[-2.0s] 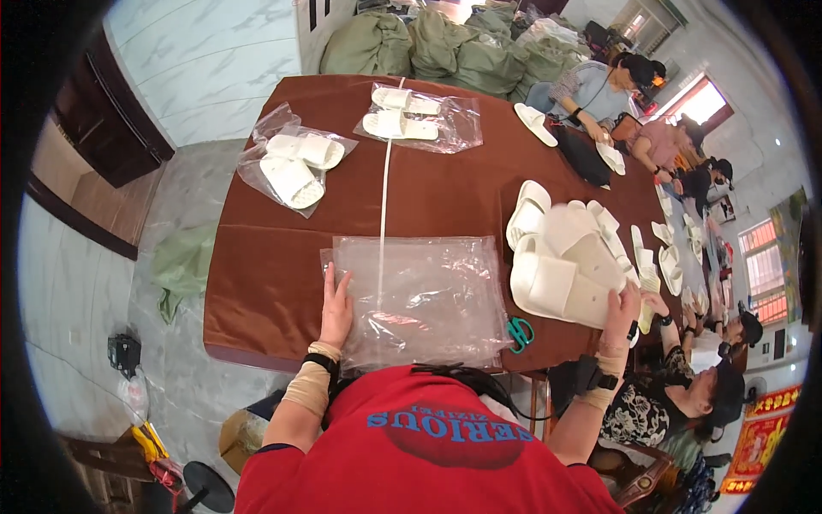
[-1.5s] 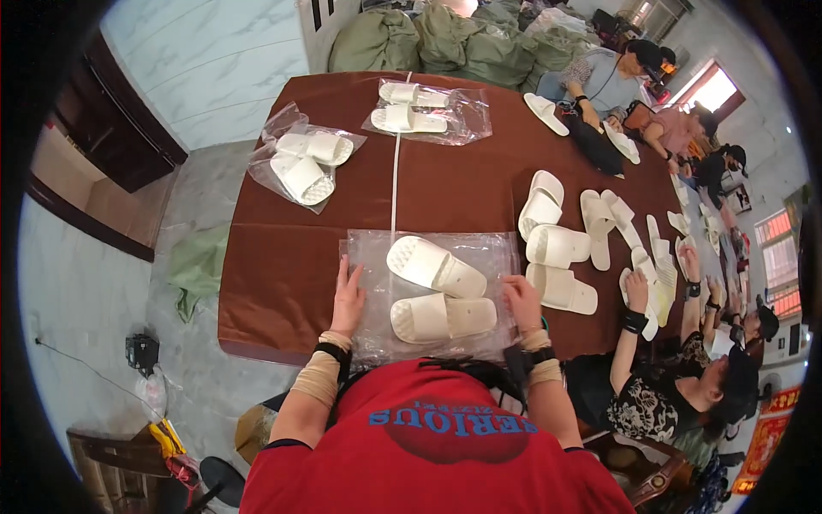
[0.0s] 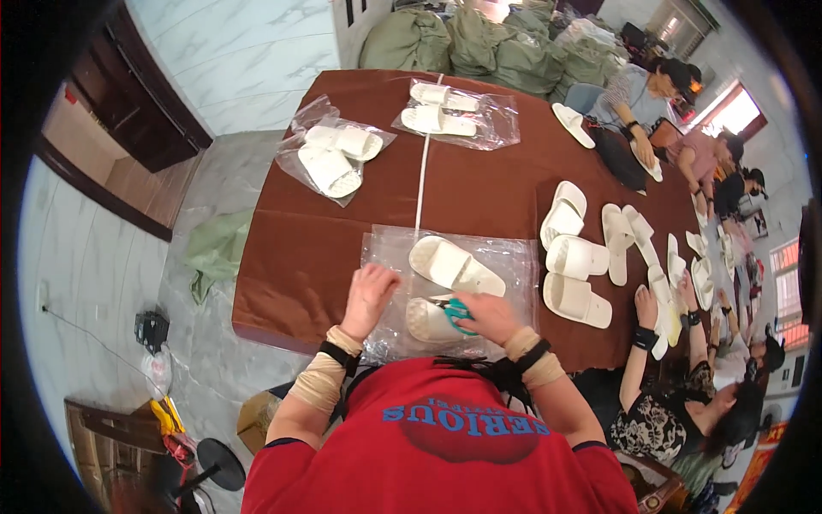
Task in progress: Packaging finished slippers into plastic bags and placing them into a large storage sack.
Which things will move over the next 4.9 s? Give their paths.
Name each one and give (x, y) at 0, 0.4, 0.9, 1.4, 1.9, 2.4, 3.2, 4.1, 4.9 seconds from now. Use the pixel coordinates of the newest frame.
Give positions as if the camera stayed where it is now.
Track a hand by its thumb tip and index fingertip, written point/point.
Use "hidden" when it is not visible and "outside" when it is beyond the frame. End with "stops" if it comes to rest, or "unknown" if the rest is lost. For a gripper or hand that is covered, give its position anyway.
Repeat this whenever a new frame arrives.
pair of white slippers: (450, 288) (450, 288) (452, 292) (470, 277) (563, 223) (622, 267) stops
pair of white slippers: (441, 109) (441, 109) (441, 109) (441, 109) (441, 109) (441, 109) (472, 122) (422, 274) (429, 282)
clear plastic bag: (464, 116) (464, 116) (464, 116) (464, 116) (464, 116) (464, 116) (479, 102) (449, 270) (448, 282)
teal-handled scissors: (452, 310) (552, 290) stops
left hand: (393, 286)/(393, 282) (211, 366)/(203, 362) (405, 287)/(412, 262) (417, 288)/(422, 258) (408, 290)/(410, 259) (414, 294)/(412, 267) (411, 293)/(411, 264) (399, 307)/(400, 288) (413, 292)/(409, 274)
right hand: (461, 321)/(463, 297) (550, 288)/(557, 275) (461, 314)/(461, 312) (484, 322)/(487, 309) (558, 248)/(564, 242) (547, 207)/(549, 207) (487, 53)/(481, 54) (538, 293)/(534, 293) (500, 283)/(491, 278)

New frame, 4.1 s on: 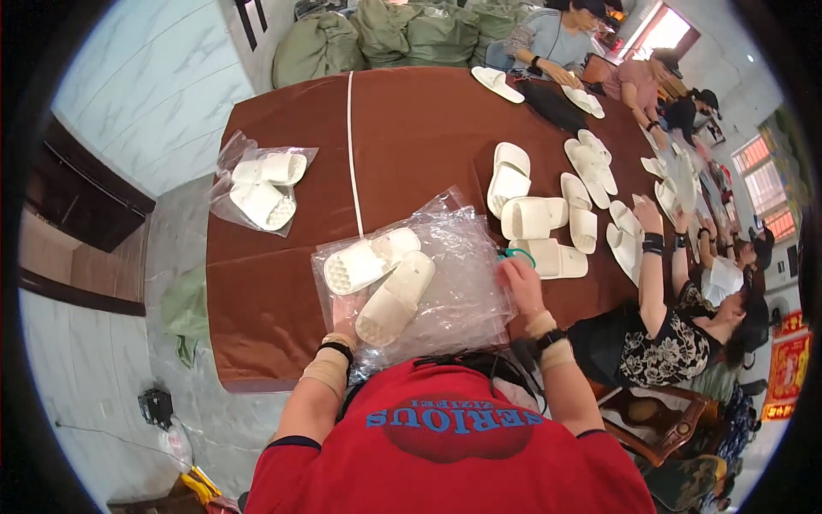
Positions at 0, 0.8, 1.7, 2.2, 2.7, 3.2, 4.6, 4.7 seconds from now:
pair of white slippers: (383, 279) (392, 287) (380, 290) (396, 296) (384, 298) (389, 305) (555, 159) (555, 159)
clear plastic bag: (408, 267) (410, 281) (408, 284) (418, 282) (410, 286) stops
left hand: (370, 318)/(365, 300) (378, 300)/(369, 284) (347, 341)/(340, 333) (363, 309)/(359, 291) (342, 294)/(334, 271) (358, 306)/(347, 281) stops
right hand: (502, 266)/(498, 266) (460, 267)/(450, 265) (418, 263)/(416, 261) (428, 269)/(427, 270) (425, 272)/(429, 271) (425, 289)/(427, 278) (450, 288)/(441, 258) (449, 290)/(441, 261)

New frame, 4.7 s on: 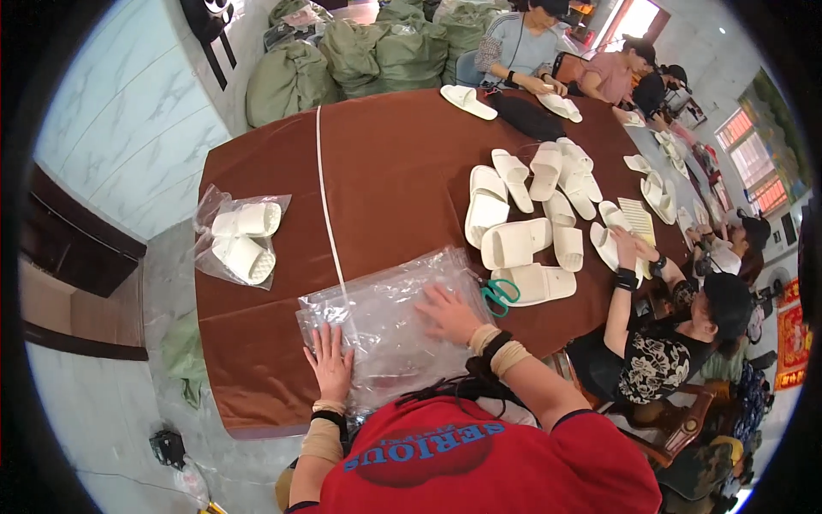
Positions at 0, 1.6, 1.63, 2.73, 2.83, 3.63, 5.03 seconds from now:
pair of white slippers: (244, 240) (385, 293) (396, 305) (423, 327) (424, 329) (394, 330) (382, 333)
clear plastic bag: (390, 324) (376, 264) (389, 281) (414, 312) (415, 314) (395, 321) (399, 313)
clear plastic bag: (238, 236) (376, 264) (388, 281) (417, 312) (419, 314) (395, 321) (399, 313)
left hand: (350, 353)/(336, 328) (267, 273)/(271, 265) (265, 273)/(265, 265) (396, 375)/(367, 338) unknown
right hand: (431, 327)/(420, 300) (428, 327)/(419, 304) (428, 326)/(418, 304) (465, 299)/(467, 291) (461, 303)/(462, 293) (434, 318)/(431, 307) (438, 320)/(437, 308)

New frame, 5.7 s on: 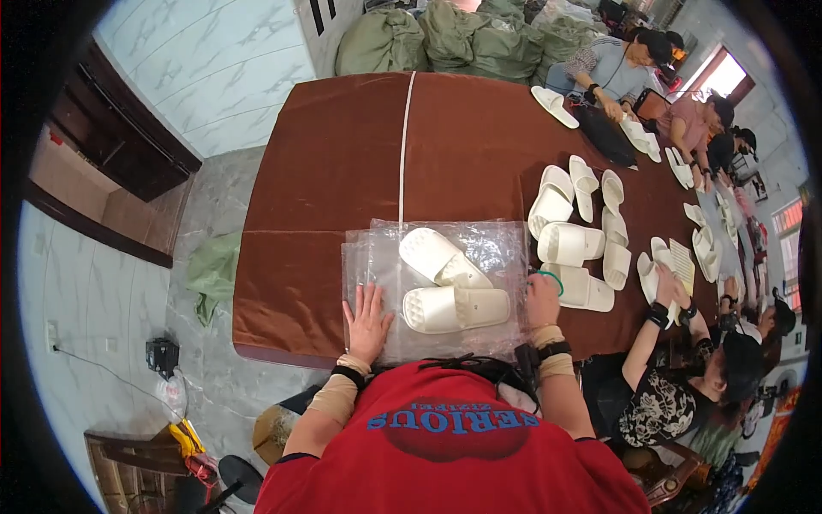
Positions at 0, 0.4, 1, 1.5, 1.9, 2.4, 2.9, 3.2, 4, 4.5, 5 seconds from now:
pair of white slippers: (450, 284) (450, 284) (450, 284) (450, 284) (450, 284) (450, 284) (447, 281) (430, 286) (459, 279) (505, 235) (484, 266)
teal-handled scissors: (547, 281) (537, 284) (458, 273) (434, 261) (420, 285) (533, 273) (544, 288) stops
left hand: (388, 317)/(380, 290) (404, 300)/(404, 281) (404, 280)/(410, 280) (393, 292)/(401, 292) (394, 293)/(403, 294) (324, 325)/(335, 320) (254, 460)/(254, 457) (267, 452)/(265, 459) (402, 268)/(408, 243) (378, 277)/(382, 252) (360, 297)/(356, 279)
right hand: (527, 287)/(528, 281) (545, 296)/(549, 278) (465, 290)/(466, 256) (447, 279)/(447, 250) (431, 294)/(425, 264) (535, 278)/(541, 261) (453, 298)/(452, 293) (441, 306)/(438, 299) (479, 314)/(471, 299) (520, 281)/(521, 264) (497, 296)/(493, 281)

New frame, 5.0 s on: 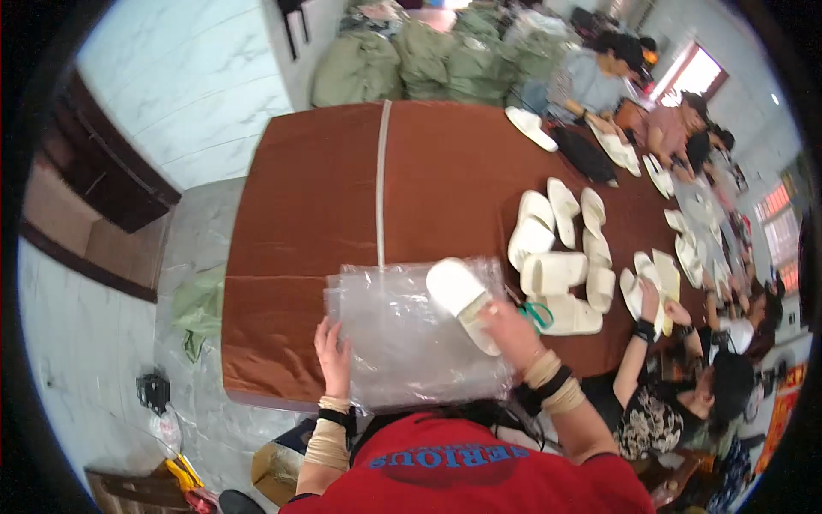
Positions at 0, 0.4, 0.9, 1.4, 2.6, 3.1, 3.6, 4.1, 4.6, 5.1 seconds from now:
left hand: (346, 342)/(340, 324) (327, 346)/(331, 333) (267, 436)/(266, 429) (208, 466)/(208, 464) (162, 270)/(165, 266) (175, 280)/(178, 275) (190, 227)/(196, 221) (207, 192)/(208, 194) (272, 146)/(276, 148) (317, 123)/(318, 126)
right hand: (481, 334)/(476, 320) (363, 427)/(352, 434) (309, 427)/(306, 428) (365, 333)/(370, 310) (272, 333)/(280, 325) (275, 324)/(280, 321) (270, 308)/(278, 306) (277, 255)/(292, 253) (285, 262)/(302, 276) (275, 243)/(282, 253)

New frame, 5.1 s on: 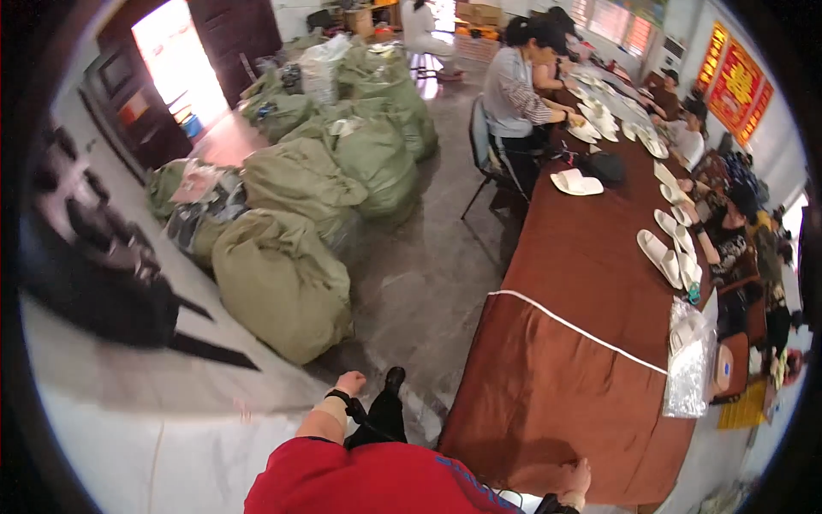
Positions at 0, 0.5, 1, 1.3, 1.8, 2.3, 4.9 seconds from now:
green woven sack of slippers: (372, 167) (372, 167) (372, 167) (372, 167) (372, 167) (373, 161) (645, 235)
left hand: (371, 380)/(369, 379) (371, 282)/(371, 281) (372, 161)/(372, 157) (361, 157)/(357, 148) (359, 174)/(352, 171) (341, 161)/(328, 158) (613, 178)/(623, 202)
right hand: (565, 471)/(580, 465) (519, 471)/(534, 471) (536, 370)/(545, 374) (483, 226)/(489, 226) (417, 153)/(420, 152) (397, 136)/(416, 130) (756, 169)/(764, 178)

